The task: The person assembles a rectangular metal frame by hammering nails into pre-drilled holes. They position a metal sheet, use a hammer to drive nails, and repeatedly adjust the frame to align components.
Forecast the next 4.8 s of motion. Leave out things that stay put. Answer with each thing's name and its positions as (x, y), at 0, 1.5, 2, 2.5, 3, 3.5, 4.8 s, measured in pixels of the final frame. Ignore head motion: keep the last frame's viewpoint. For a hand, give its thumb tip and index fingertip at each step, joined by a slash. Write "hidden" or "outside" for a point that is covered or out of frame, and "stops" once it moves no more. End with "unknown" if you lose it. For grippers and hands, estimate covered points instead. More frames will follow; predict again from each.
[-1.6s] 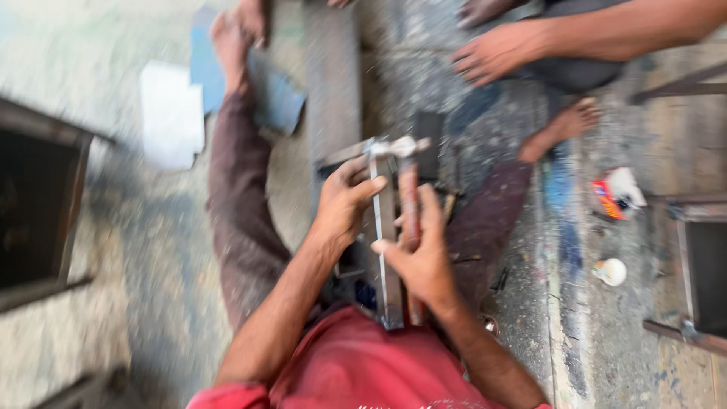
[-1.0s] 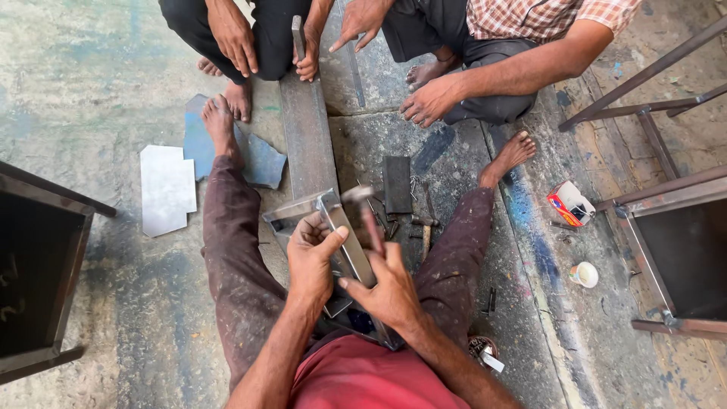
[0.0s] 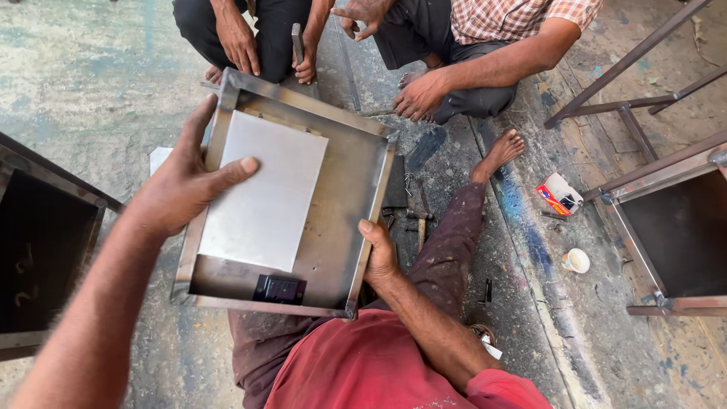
rectangular steel frame panel: (286, 195) (213, 208) (222, 200) (213, 205) (213, 212) hidden (198, 223)
ball-peen hammer with reddish handle: hidden (375, 225) (335, 206) (339, 204) (320, 220) (335, 200) (322, 196)
left hand: (260, 162)/(210, 95) (223, 224)/(217, 147) (225, 221)/(218, 143) (223, 213)/(211, 146) (227, 207)/(215, 152) unknown
right hand: (367, 226)/(346, 212) (363, 234)/(363, 216) (327, 220)/(322, 197) (319, 222)/(311, 204) (314, 231)/(305, 208) (325, 221)/(320, 196) (323, 215)/(313, 194)

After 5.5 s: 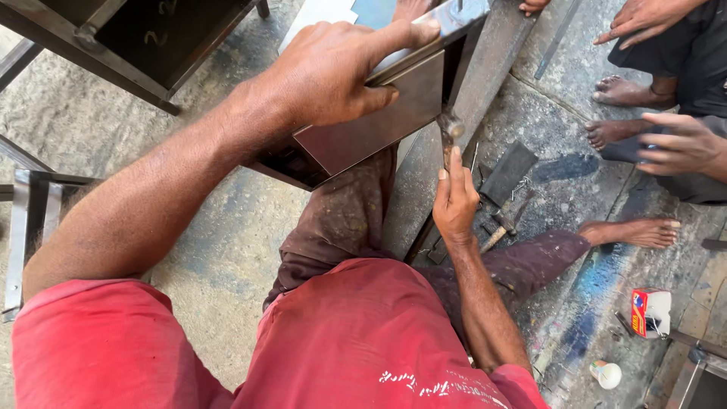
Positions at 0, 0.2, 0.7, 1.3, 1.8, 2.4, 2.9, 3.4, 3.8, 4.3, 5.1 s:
rectangular steel frame panel: (363, 108) (373, 110) (370, 120) (443, 127) (500, 176) (510, 233) (466, 178) (449, 166) (447, 159) (444, 155) (433, 155)
ball-peen hammer with reddish handle: (450, 150) (438, 154) (410, 240) (414, 229) (417, 241) (420, 256) stops
left hand: (385, 97)/(430, 27) (393, 103)/(439, 34) (388, 116)/(426, 44) (502, 132)/(565, 11) (597, 250)/(611, 215) (555, 194)/(563, 196) (467, 125)/(473, 133) (440, 107)/(446, 117) (439, 108)/(445, 118) (431, 112)/(441, 113) (427, 107)/(435, 109)
right hand: (442, 170)/(454, 143) (438, 176)/(447, 149) (422, 260)/(424, 235) (425, 214)/(428, 179) (466, 246)/(486, 221) (474, 258)/(501, 250) (451, 216)/(473, 205) (442, 194)/(463, 183) (438, 193)/(459, 184) (432, 194)/(456, 185) (429, 192)/(451, 183)

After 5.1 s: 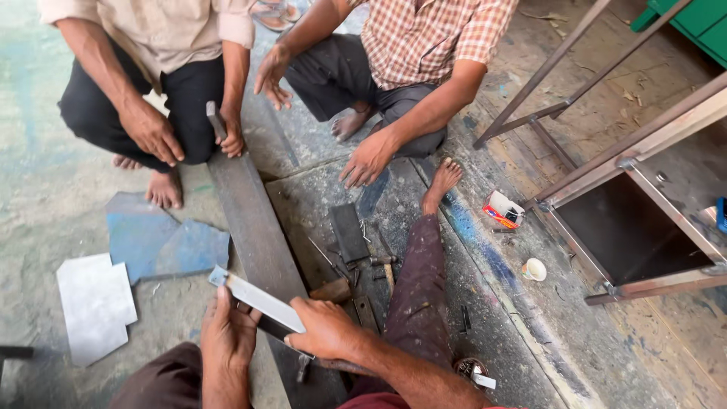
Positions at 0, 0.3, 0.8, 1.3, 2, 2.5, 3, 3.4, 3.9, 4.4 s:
rectangular steel frame panel: (264, 312) (263, 310) (262, 310) (261, 309) (265, 310) (258, 318) (248, 327) (256, 322) (260, 319) (275, 311)
thin small stick: hidden hidden hidden hidden hidden hidden (480, 334) (520, 314) hidden hidden
left hand: (220, 290)/(230, 281) (220, 291)/(230, 286) (221, 290)/(231, 285) (220, 290)/(230, 286) (217, 289)/(226, 286) (201, 293)/(214, 279) (184, 299)/(192, 281) (202, 286)/(200, 273) (215, 280)/(204, 265) (246, 292)/(223, 270)
right hand: (289, 341)/(299, 312) (289, 343)/(297, 312) (289, 341)/(297, 311) (288, 342)/(297, 310) (288, 337)/(298, 304) (408, 339)/(415, 327) (480, 338)/(482, 335) (530, 309)/(534, 304) (539, 282)/(543, 274) (544, 275)/(541, 271)

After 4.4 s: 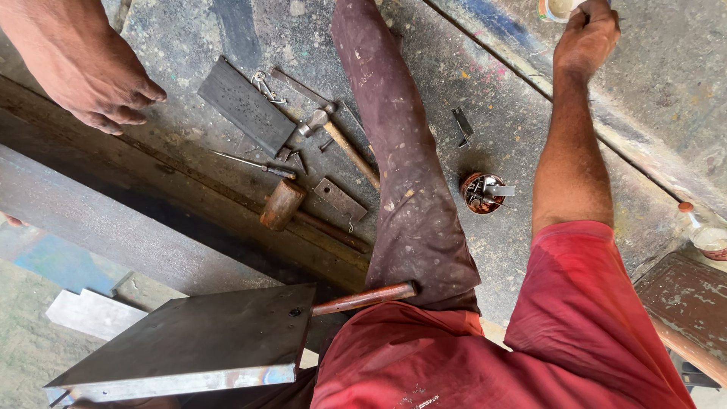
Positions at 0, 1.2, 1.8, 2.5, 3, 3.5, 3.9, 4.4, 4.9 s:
rectangular steel frame panel: (193, 347) (193, 346) (212, 316) (207, 317) (182, 349) (174, 366) (170, 372) stops
thin small stick: hidden hidden (589, 81) (368, 221) (138, 367) (103, 370) (107, 368) (101, 377) (101, 379)
left hand: (134, 376)/(72, 399) (124, 372)/(81, 408) (107, 357)/(108, 330) (97, 342)/(105, 314) (91, 355)/(110, 329) (90, 365)/(108, 337) (88, 370)/(107, 342) stops
right hand: outside outside (578, 61)/(565, 60) (505, 97)/(513, 87) (132, 370)/(128, 364) (99, 371)/(89, 370) (106, 369)/(100, 370) (100, 378)/(90, 380) (100, 378)/(90, 383)

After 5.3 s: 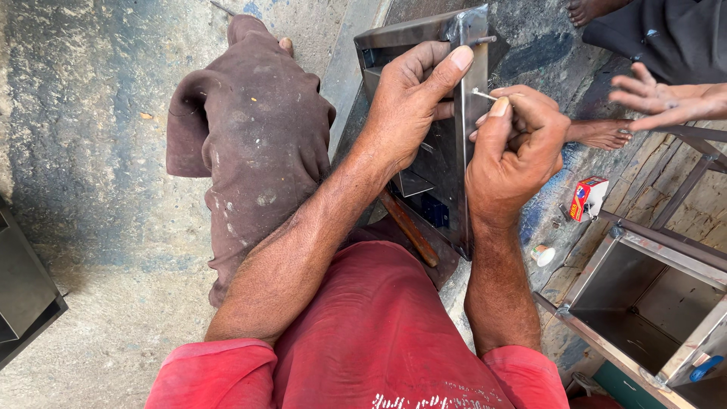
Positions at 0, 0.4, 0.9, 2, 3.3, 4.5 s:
rectangular steel frame panel: (435, 136) (435, 136) (434, 135) (448, 141) (432, 150) (351, 111)
thin small stick: (487, 95) (488, 94) (486, 96) (488, 142) (499, 155) hidden
left hand: (461, 58)/(471, 65) (461, 59)/(471, 65) (461, 54)/(472, 63) (479, 29)/(454, 53) (460, 40)/(435, 42) outside
right hand: (503, 103)/(513, 103) (502, 104)/(513, 101) (501, 101)/(510, 103) (507, 148)/(514, 146) (524, 168)/(529, 164) (525, 270)/(534, 276)

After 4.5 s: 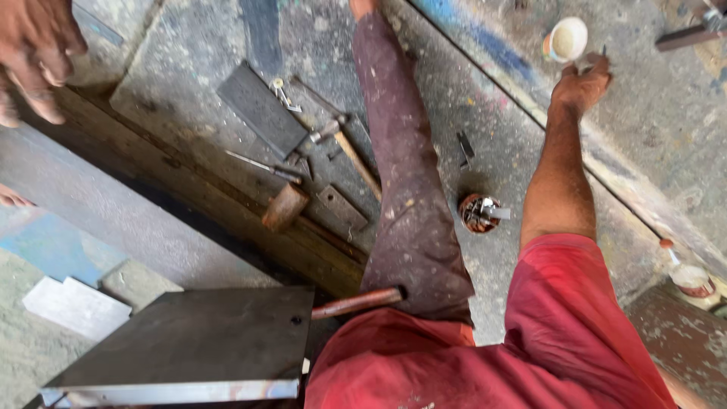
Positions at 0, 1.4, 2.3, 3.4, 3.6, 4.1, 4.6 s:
rectangular steel frame panel: (187, 347) (214, 307) (215, 317) (213, 312) (213, 308) (203, 325) (200, 314)
ball-peen hammer with reddish handle: (346, 304) (261, 292) (93, 342) (107, 318) (100, 361) (88, 377) (116, 360)
left hand: (43, 394)/(70, 369) (88, 325)/(125, 294) (98, 320)/(128, 293) (102, 318)/(128, 289) (102, 316)/(130, 285) (95, 333)/(135, 282) (94, 333)/(143, 284)
right hand: (574, 56)/(592, 45) (326, 254)/(319, 223) (141, 272)/(129, 249) (199, 268)/(159, 237) (219, 313)/(167, 281) (181, 331)/(170, 311) (223, 329)/(210, 297)

